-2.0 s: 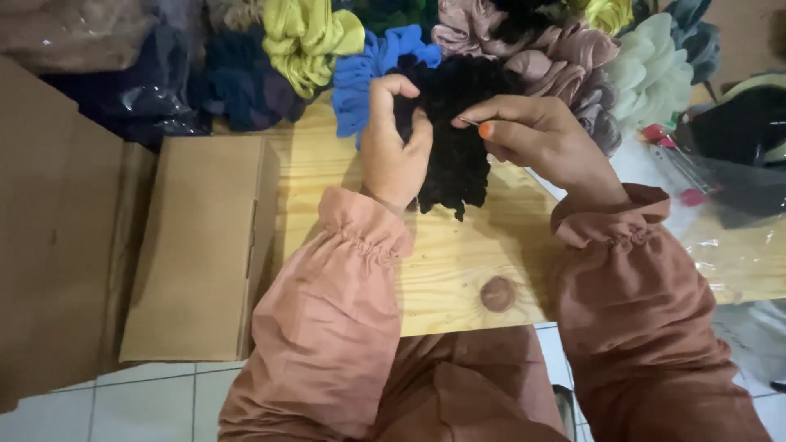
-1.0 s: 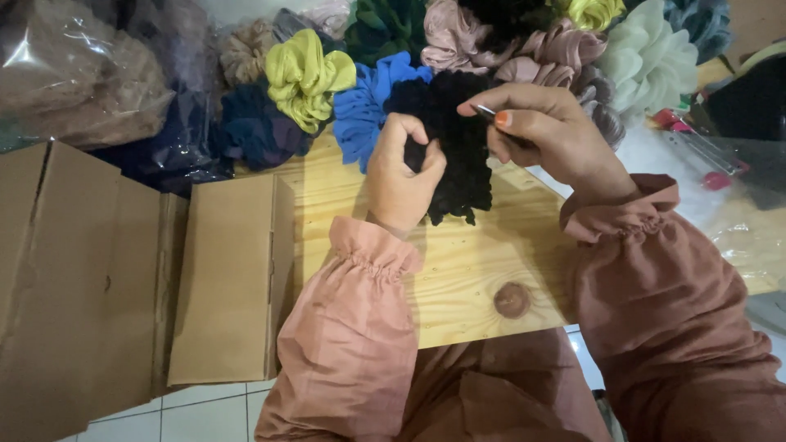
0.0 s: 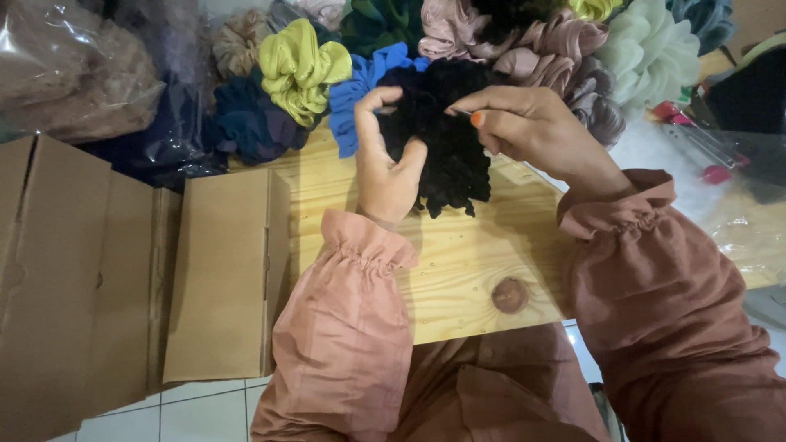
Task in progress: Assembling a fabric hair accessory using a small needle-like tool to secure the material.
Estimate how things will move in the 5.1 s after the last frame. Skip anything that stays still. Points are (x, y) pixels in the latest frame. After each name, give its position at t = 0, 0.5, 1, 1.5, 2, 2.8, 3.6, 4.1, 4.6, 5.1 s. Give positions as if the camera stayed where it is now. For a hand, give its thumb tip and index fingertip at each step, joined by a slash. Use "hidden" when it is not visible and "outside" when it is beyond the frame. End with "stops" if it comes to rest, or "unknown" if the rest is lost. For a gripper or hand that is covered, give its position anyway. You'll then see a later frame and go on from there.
black ruffled scrunchie: (442, 133) (450, 141) (440, 132) (446, 141) (437, 126) (435, 137) (438, 143) (436, 139) (438, 144) (427, 126)
small metal thread snips: (468, 114) (468, 110) (466, 113) (468, 108) (489, 94) (470, 113) (465, 127) (467, 121) stops
left hand: (411, 139)/(398, 95) (422, 153)/(431, 135) (408, 114)/(397, 135) (414, 147)/(422, 102) (412, 126)/(403, 120) (418, 136)/(393, 124) (417, 128)/(395, 124) (408, 128)/(390, 120) (416, 145)/(418, 123) (395, 135)/(396, 109)
right hand: (475, 113)/(451, 113) (476, 107)/(448, 112) (475, 113)/(452, 113) (472, 108)/(451, 103) (495, 100)/(474, 64) (473, 115)/(458, 81) (472, 128)/(451, 122) (471, 121)/(454, 122) (472, 120)/(451, 115) (474, 119)/(455, 112)

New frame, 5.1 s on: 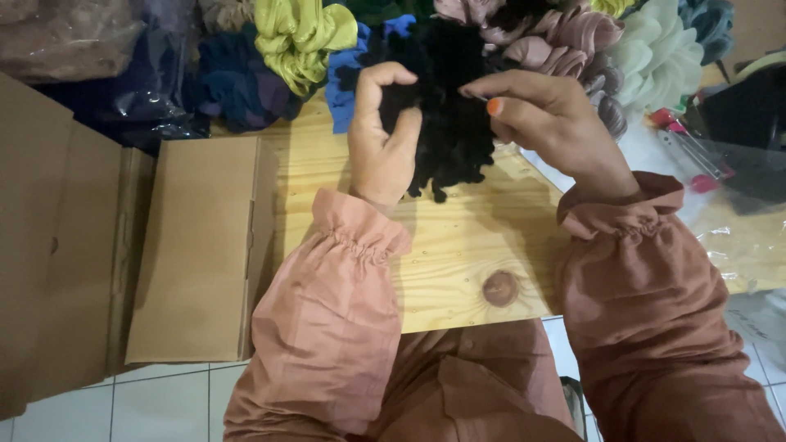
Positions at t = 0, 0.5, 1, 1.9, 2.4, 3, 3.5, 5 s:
black ruffled scrunchie: (440, 104) (436, 114) (442, 126) (450, 117) (451, 115) (453, 120) (458, 122) (448, 119)
small metal thread snips: (484, 101) (474, 109) (470, 136) (484, 109) (479, 124) (483, 114) (473, 128) (483, 109)
left hand: (405, 111)/(410, 82) (370, 77)/(360, 47) (433, 108)/(417, 75) (448, 126)/(429, 92) (446, 108)/(440, 74) (452, 127)/(443, 93) (474, 131)/(446, 103) (425, 99)/(418, 84)
right hand: (491, 102)/(469, 93) (485, 111)/(467, 85) (479, 137)/(464, 125) (494, 110)/(477, 108) (489, 124)/(470, 122) (489, 112)/(515, 150) (480, 125)/(493, 156) (495, 111)/(469, 100)

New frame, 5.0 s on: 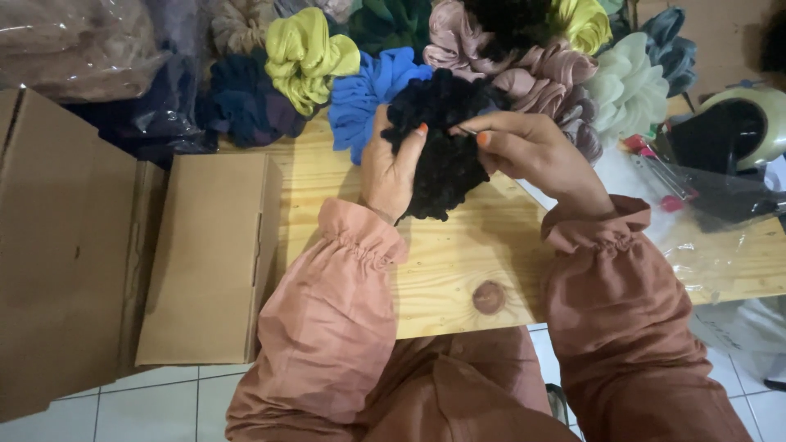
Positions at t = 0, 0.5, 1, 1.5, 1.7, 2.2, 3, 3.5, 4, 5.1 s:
black ruffled scrunchie: (442, 142) (445, 141) (448, 126) (449, 119) (447, 122) (451, 131) (445, 125) (443, 137) (446, 140) (447, 132)
small metal thread snips: (473, 134) (474, 145) (488, 138) (529, 125) (514, 118) (490, 130) (481, 129) (476, 139) (486, 133) (502, 122)
left hand: (421, 124)/(415, 110) (432, 144)/(423, 109) (443, 151)/(435, 130) (439, 156)/(430, 144) (449, 143)/(435, 147) (446, 154)/(428, 143) (428, 146)/(423, 126) (428, 131)/(403, 125) (433, 140)/(405, 110) (434, 139)/(425, 118)
right hand: (484, 137)/(460, 126) (483, 148)/(458, 130) (497, 140)/(466, 127) (536, 116)/(502, 109) (519, 119)/(491, 104) (503, 135)/(478, 126) (490, 134)/(469, 114) (484, 143)/(458, 129) (496, 138)/(470, 114) (508, 125)/(480, 107)

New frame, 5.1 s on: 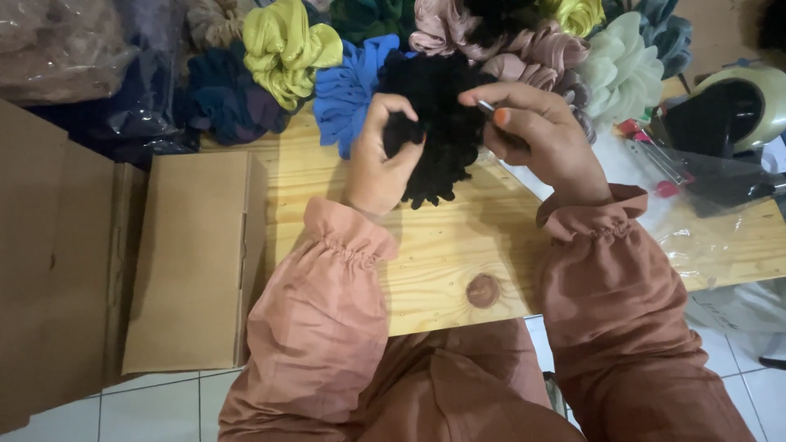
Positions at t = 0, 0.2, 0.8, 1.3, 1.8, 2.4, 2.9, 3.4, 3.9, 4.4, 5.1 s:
black ruffled scrunchie: (435, 123) (437, 126) (440, 136) stops
small metal thread snips: (491, 110) (496, 117) (466, 124) (471, 127) (469, 124) (461, 125) (474, 119) (459, 129) (461, 125) (448, 143) (467, 123)
left hand: (421, 131)/(411, 109) (430, 128)/(413, 136) (438, 132)/(413, 133) (426, 126)/(407, 125) (421, 123)/(403, 123) (422, 121)/(403, 120) (433, 128)/(411, 122) (430, 126)/(409, 121) (429, 129)/(412, 120) (424, 121)/(397, 89) (414, 140)/(407, 95)
right hand: (497, 114)/(468, 96) (499, 100)/(465, 102) (477, 130)/(450, 120) (477, 124)/(448, 127) (473, 128)/(463, 128) (469, 126)/(448, 116) (486, 122)/(461, 100) (469, 131)/(445, 116) (471, 127)/(449, 105) (458, 147)/(436, 124) (475, 124)/(453, 108)

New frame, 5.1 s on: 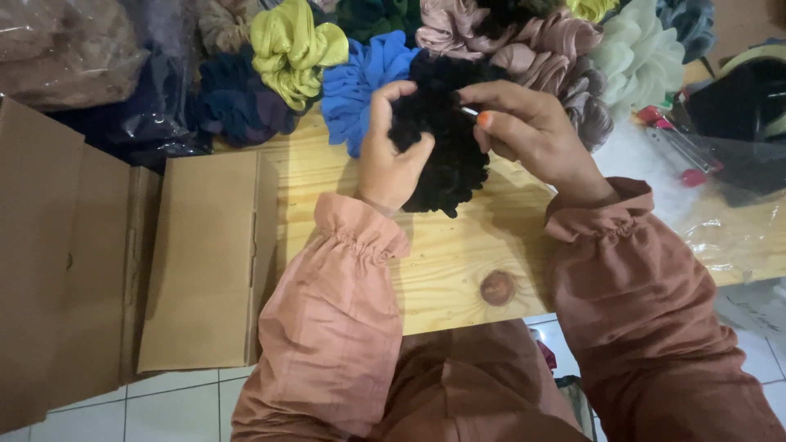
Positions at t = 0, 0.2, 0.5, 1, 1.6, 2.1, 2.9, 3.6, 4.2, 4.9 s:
small metal thread snips: (474, 114) (466, 124) (464, 129) (482, 109) (491, 102) (479, 115) (477, 117) (473, 111) (494, 115) (478, 112)
left hand: (421, 134)/(413, 89) (423, 128)/(415, 92) (422, 130)/(410, 99) (427, 144)/(418, 103) (424, 141)/(414, 110) (426, 128)/(405, 119) (422, 135)/(431, 101) (413, 131)/(415, 109) (429, 113)/(416, 117) (431, 122)/(418, 117)
right hand: (482, 114)/(460, 100) (476, 125)/(456, 111) (471, 131)/(448, 119) (489, 109)/(464, 104) (495, 102)/(470, 97) (486, 114)/(460, 100) (485, 117)/(456, 106) (478, 109)/(458, 116) (499, 100)/(465, 110) (481, 104)/(458, 108)

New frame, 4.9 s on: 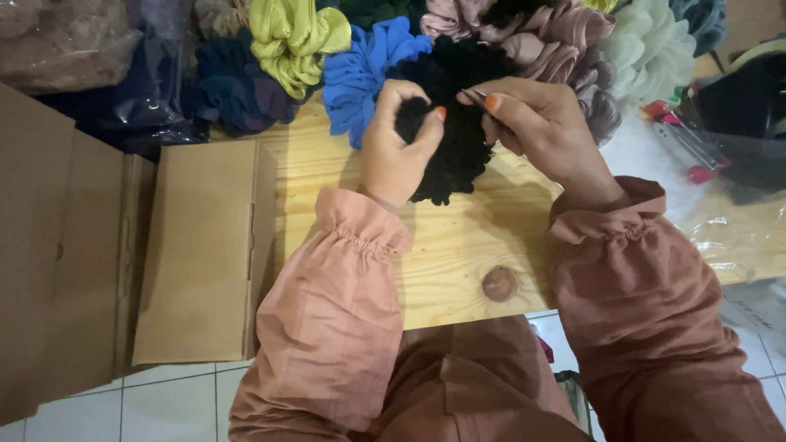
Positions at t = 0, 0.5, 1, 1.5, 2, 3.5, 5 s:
black ruffled scrunchie: (452, 118) (445, 116) (444, 115) (453, 120) (449, 117) (451, 105) (459, 88)
small metal thread snips: (485, 103) (480, 100) (490, 99) (485, 94) (483, 99) (483, 103) (483, 44)
left hand: (436, 113)/(423, 108) (418, 100)/(408, 97) (425, 106)/(405, 68) (441, 128)/(434, 104) (423, 115)/(416, 97) (436, 113)/(415, 77) (442, 96)/(430, 88)
right hand: (489, 95)/(464, 99) (487, 99)/(466, 101) (503, 101)/(479, 86) (498, 97)/(474, 90) (487, 98)/(470, 102) (492, 102)/(467, 93) (491, 40)/(465, 42)

